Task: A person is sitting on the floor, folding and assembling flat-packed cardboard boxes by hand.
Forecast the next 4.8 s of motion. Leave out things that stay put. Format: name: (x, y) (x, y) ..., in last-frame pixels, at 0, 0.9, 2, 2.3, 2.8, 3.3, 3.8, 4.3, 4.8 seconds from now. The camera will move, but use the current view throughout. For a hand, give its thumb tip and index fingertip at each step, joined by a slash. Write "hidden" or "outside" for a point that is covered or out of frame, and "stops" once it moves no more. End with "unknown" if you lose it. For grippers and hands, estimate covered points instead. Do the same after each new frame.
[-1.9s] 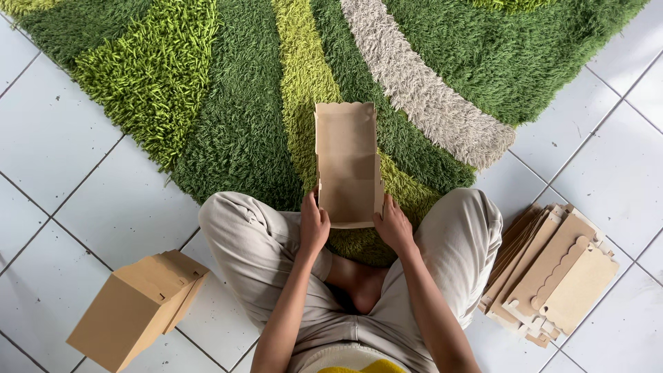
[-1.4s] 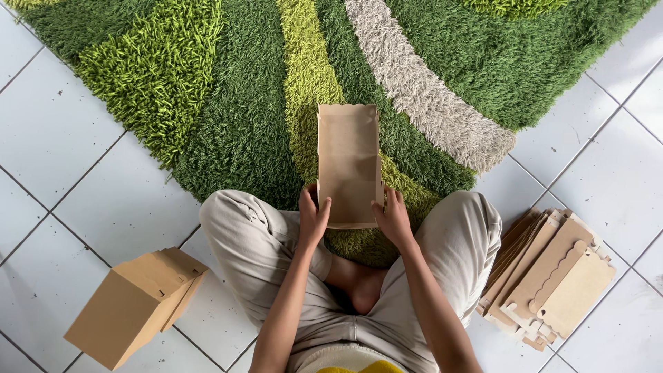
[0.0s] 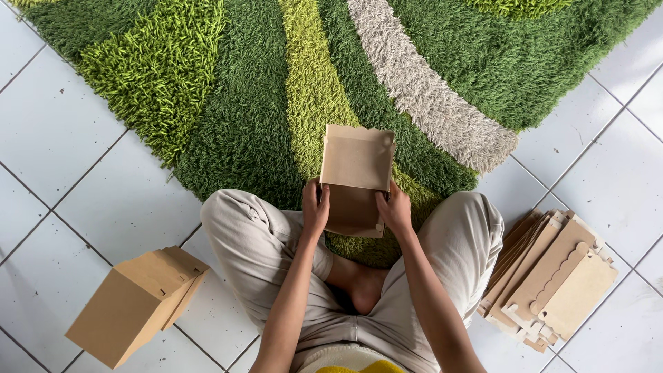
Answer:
left hand: (324, 184)/(324, 178) (323, 190)/(323, 176) (332, 183)/(331, 170) (335, 183)/(332, 174) (334, 181)/(333, 171) (329, 190)/(327, 181) (401, 187)/(384, 201) (393, 196)/(382, 202) (393, 197)/(383, 201)
right hand: (379, 194)/(382, 178) (372, 201)/(371, 190) (369, 183)/(390, 156) (369, 188)/(366, 176) (366, 182)/(368, 169) (383, 200)/(391, 187) (394, 207)/(394, 190) (397, 202)/(394, 198) (395, 203)/(390, 207)

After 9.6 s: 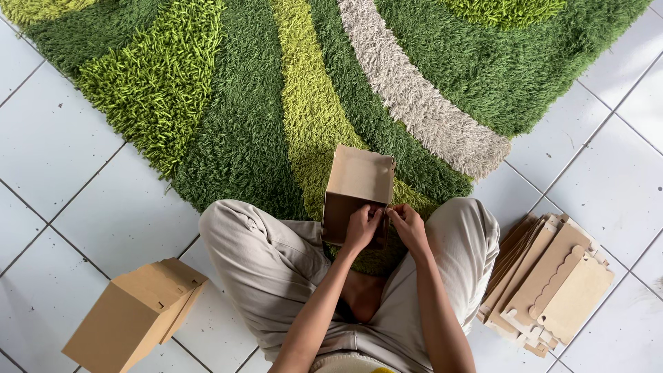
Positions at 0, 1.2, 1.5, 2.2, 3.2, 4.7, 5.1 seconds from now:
left hand: (381, 210)/(370, 207) (379, 204)/(378, 203) (382, 204)/(375, 200) (382, 202)/(382, 202) (383, 203)/(385, 210) (376, 209)/(378, 208) (326, 200)/(321, 189)

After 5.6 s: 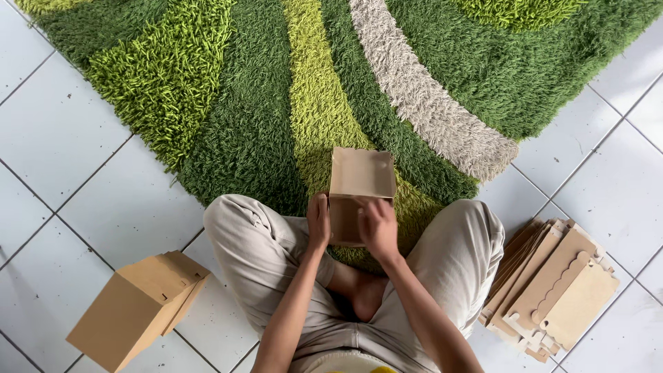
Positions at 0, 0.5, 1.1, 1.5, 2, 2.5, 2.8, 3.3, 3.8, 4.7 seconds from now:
left hand: (320, 196)/(326, 191) (329, 211)/(327, 199) (319, 208)/(323, 206) (325, 205)/(326, 206) (327, 205)/(327, 207) stops
right hand: (357, 211)/(357, 210) (337, 220)/(332, 207) (335, 211)/(333, 203) (339, 210)/(336, 204) (340, 205)/(338, 205) (341, 204)/(340, 208) (340, 204)/(339, 209) (336, 207)/(335, 210) (338, 207)/(336, 209) (341, 205)/(339, 208)

